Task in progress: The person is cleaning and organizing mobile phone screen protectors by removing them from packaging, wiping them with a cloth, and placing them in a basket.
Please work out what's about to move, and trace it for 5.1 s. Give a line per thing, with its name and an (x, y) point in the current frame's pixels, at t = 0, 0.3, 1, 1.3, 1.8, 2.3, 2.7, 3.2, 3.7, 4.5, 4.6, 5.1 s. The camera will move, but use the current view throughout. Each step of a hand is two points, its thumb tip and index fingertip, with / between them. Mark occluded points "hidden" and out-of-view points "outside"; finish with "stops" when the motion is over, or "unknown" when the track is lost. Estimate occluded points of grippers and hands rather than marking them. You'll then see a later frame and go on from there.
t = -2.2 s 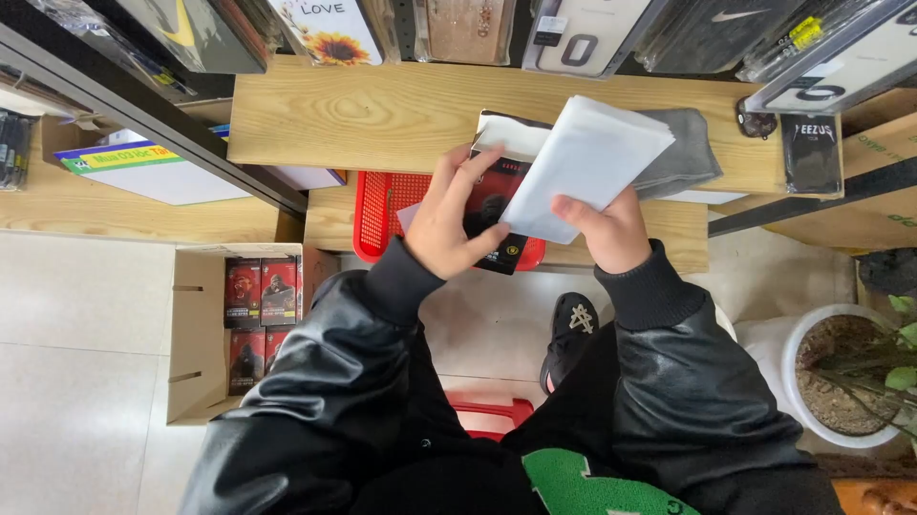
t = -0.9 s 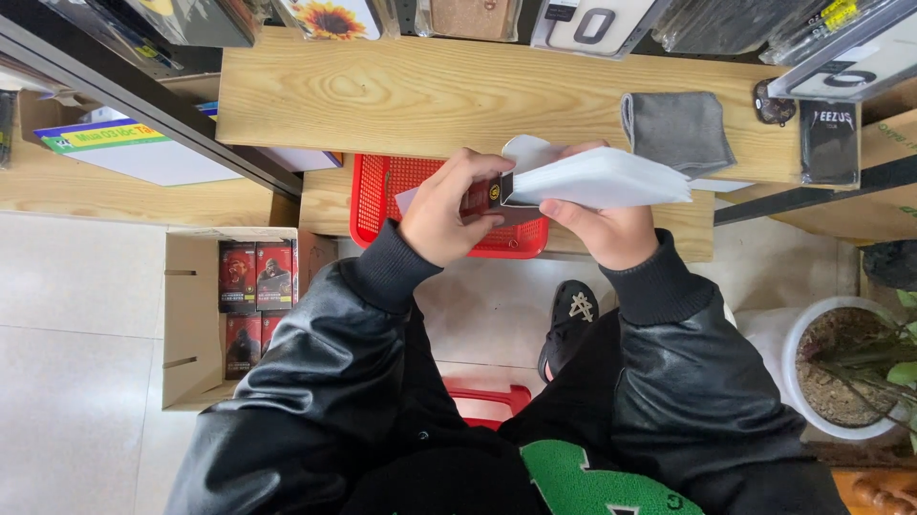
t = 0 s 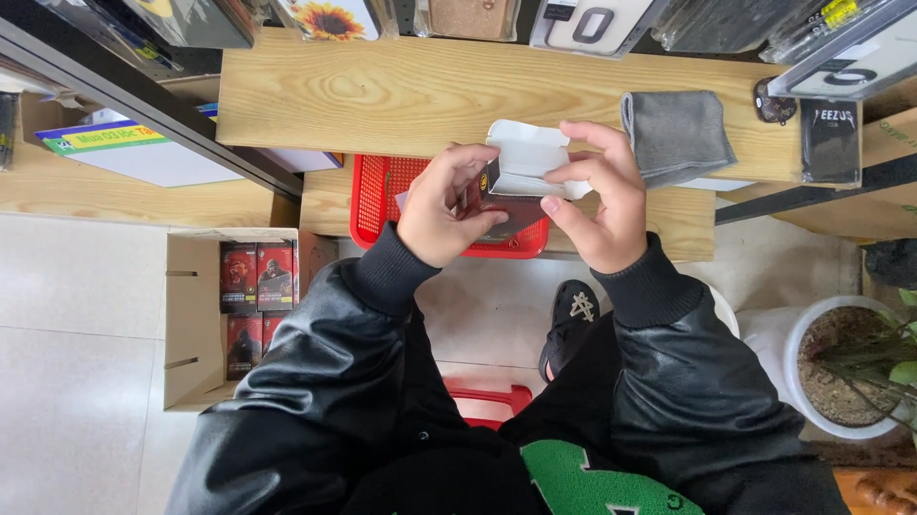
white stack of wrapped screen protectors: (533, 185) (519, 171) hidden hidden hidden hidden hidden hidden hidden hidden hidden hidden
red and black screen protector box: (516, 205) (513, 207) (519, 249) (523, 257) (517, 267) (517, 267) (514, 240) (502, 192) (481, 183) (481, 191) (481, 191) (484, 199)
gray cleaning cloth: (676, 134) (676, 134) (676, 134) (676, 134) (676, 134) (676, 134) (676, 134) (676, 134) (674, 135) (682, 143) (678, 143) (685, 157)
left hand: (504, 215)/(493, 152) (500, 205)/(467, 131) (518, 222)/(488, 164) (527, 234)/(498, 175) (502, 216)/(513, 210) (477, 208)/(508, 219) (517, 204)/(498, 160) (523, 227)/(500, 143) (497, 193)/(440, 114) (498, 199)/(446, 121) (498, 201)/(447, 121) (496, 219)/(468, 121)
right hand: (545, 196)/(549, 186) (549, 191)/(595, 131) (561, 195)/(565, 166) (575, 197)/(558, 185) (572, 215)/(541, 210) (570, 215)/(539, 217) (557, 184)/(554, 182) (558, 164)/(557, 143) (695, 141)/(700, 159) (734, 159)/(735, 166) (725, 159)/(722, 167) (701, 140)/(716, 143)

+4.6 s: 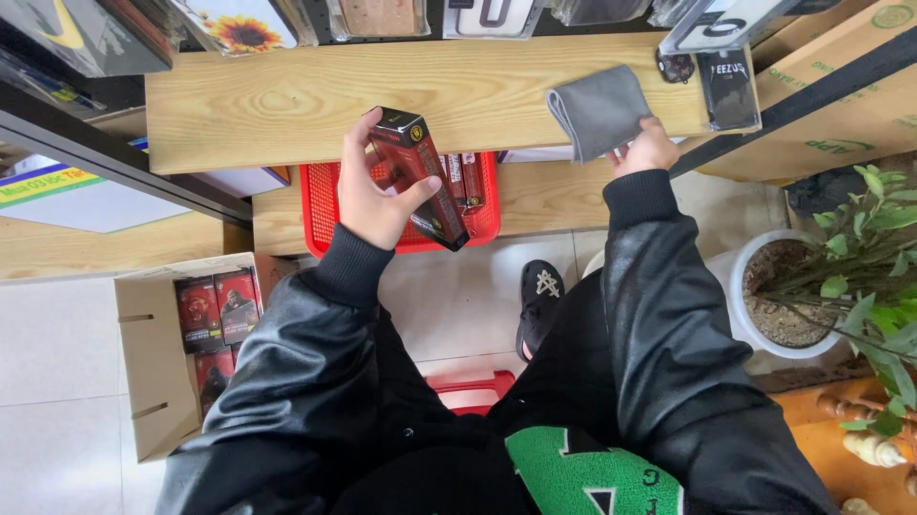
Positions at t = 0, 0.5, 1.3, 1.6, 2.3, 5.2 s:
red and black screen protector box: (421, 176) (423, 181) (439, 223) (459, 234) (455, 221) (273, 342)
gray cleaning cloth: (599, 112) (602, 119) (472, 186) (489, 168) (515, 187) hidden
left hand: (439, 183)/(376, 114) (439, 200)/(395, 109) (451, 248)/(452, 188) (466, 264)/(471, 193) (457, 256)/(464, 174) (283, 353)/(254, 336)
right hand: (643, 120)/(643, 129) (615, 104)/(628, 105) (503, 264)/(460, 215) (520, 208)/(478, 166) (533, 150)/(496, 139) unknown

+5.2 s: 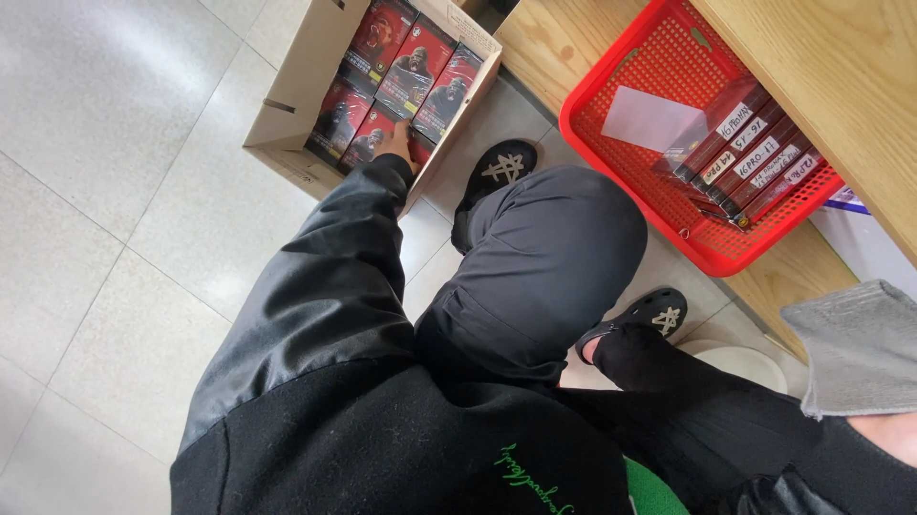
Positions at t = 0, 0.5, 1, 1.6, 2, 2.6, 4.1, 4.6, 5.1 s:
plastic-wrapped red tempered glass box with handwritten label: (719, 134) (719, 134) (719, 134) (719, 134) hidden hidden (781, 240) outside outside
left hand: (417, 166)/(405, 126) (432, 167)/(409, 142) (441, 169)/(437, 148) (448, 159)/(461, 128) outside (850, 208)/(834, 208) (766, 270)/(750, 225) outside outside

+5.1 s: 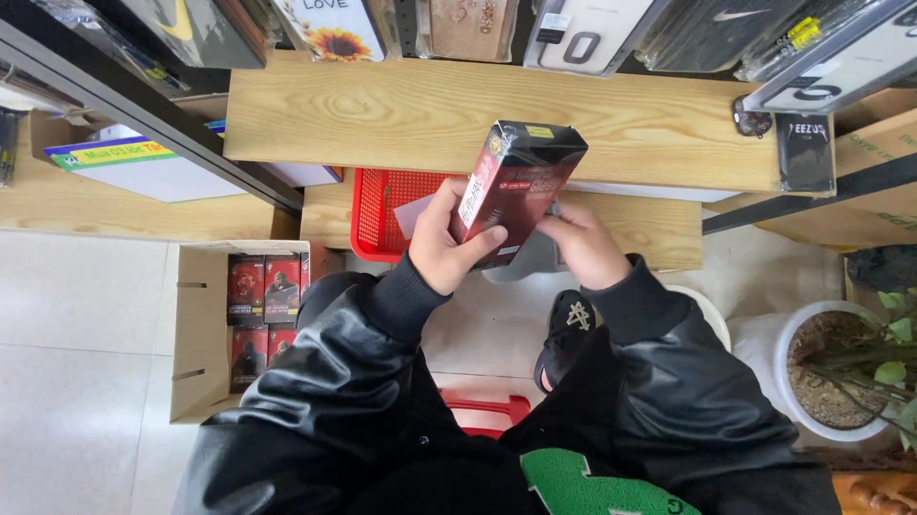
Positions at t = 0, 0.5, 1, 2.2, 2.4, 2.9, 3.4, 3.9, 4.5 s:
gray cleaning cloth: (533, 253) (560, 205) (561, 224) (596, 212) (582, 199) (562, 226) (550, 241) (575, 225) (479, 262)
plastic-wrapped red tempered glass box with handwritten label: (513, 193) (503, 207) (529, 275) (536, 244) (528, 245) (523, 275) (511, 277) (503, 247) (480, 219)
left hand: (505, 235)/(486, 196) (505, 273)/(492, 177) (542, 323)/(536, 235) (538, 313)/(532, 215) (531, 309)/(524, 209) (524, 313)/(531, 227) (528, 307)/(526, 224) (481, 245)/(507, 194) (444, 210)/(485, 187)
right hand: (533, 215)/(522, 218) (580, 204)/(570, 197) (599, 293)/(563, 234) (631, 192)/(595, 174) (627, 255)/(588, 200) (603, 304)/(553, 253) (588, 329)/(540, 272) (609, 187)/(584, 187) (458, 339)/(454, 256)

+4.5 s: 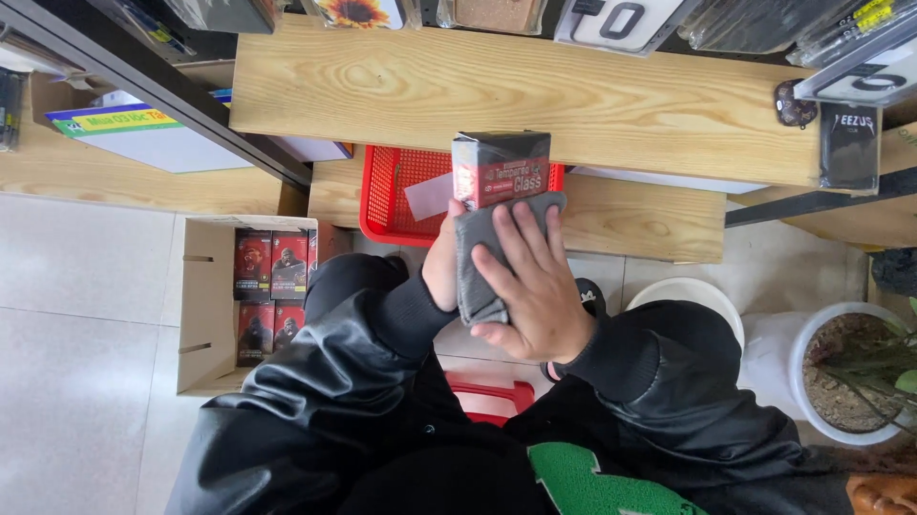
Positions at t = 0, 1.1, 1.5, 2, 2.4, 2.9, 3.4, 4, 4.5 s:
gray cleaning cloth: (497, 255) (505, 254) (544, 215) (494, 272) (523, 245) (514, 238) (593, 201) (518, 232) (569, 198)
plastic-wrapped red tempered glass box with handwritten label: (500, 207) (502, 211) (514, 274) (496, 219) (491, 275) (491, 276) (512, 262) (493, 274) (519, 286)
left hand: (462, 196)/(506, 172) (468, 185)/(514, 172) (508, 238)/(523, 186) (448, 199)/(490, 151) (472, 209)/(504, 170) (468, 210)/(494, 165) (478, 202)/(512, 162) (483, 220)/(506, 175) (508, 232)/(535, 191)
right hand: (472, 335)/(472, 247) (484, 304)/(479, 231) (512, 297)/(559, 187) (469, 351)/(454, 290) (488, 326)/(485, 257) (488, 305)/(483, 237) (632, 190)/(561, 157) (496, 305)/(504, 222) (596, 182)/(563, 150)

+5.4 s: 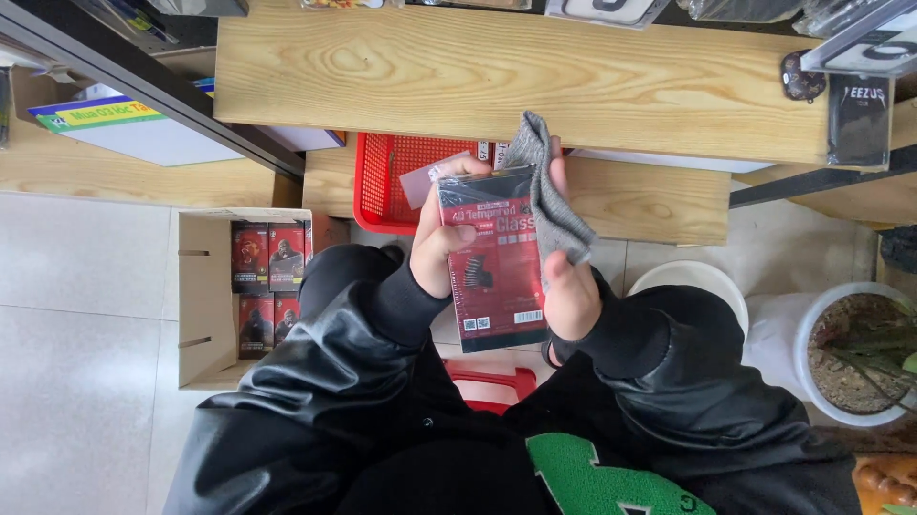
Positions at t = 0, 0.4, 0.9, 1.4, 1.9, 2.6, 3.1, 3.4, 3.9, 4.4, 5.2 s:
gray cleaning cloth: (547, 189) (499, 260) (566, 166) (487, 273) (536, 204) (496, 276) (544, 175) (570, 158) (570, 195) (507, 217) (453, 312)
plastic-wrapped red tempered glass box with handwritten label: (496, 257) (414, 206) (512, 282) (426, 206) (494, 261) (411, 185) (504, 267) (529, 268) (493, 237) (483, 277) (456, 232)
left hand: (469, 233)/(478, 165) (389, 182)/(390, 125) (488, 250)/(514, 187) (388, 169)/(386, 120) (465, 222)/(462, 174) (376, 161)/(366, 115) (484, 238)/(478, 192) (493, 236)/(508, 170) (446, 179)/(492, 159) (472, 199)/(510, 174) (412, 162)/(450, 152)
right hand: (545, 264)/(550, 162) (510, 320)/(492, 232) (608, 204)/(579, 128) (489, 345)/(471, 260) (536, 262)/(543, 170) (508, 309)/(485, 237) (565, 235)/(561, 149) (615, 176)/(587, 127) (581, 257)/(562, 182) (491, 291)/(480, 216) (486, 408)/(430, 340)

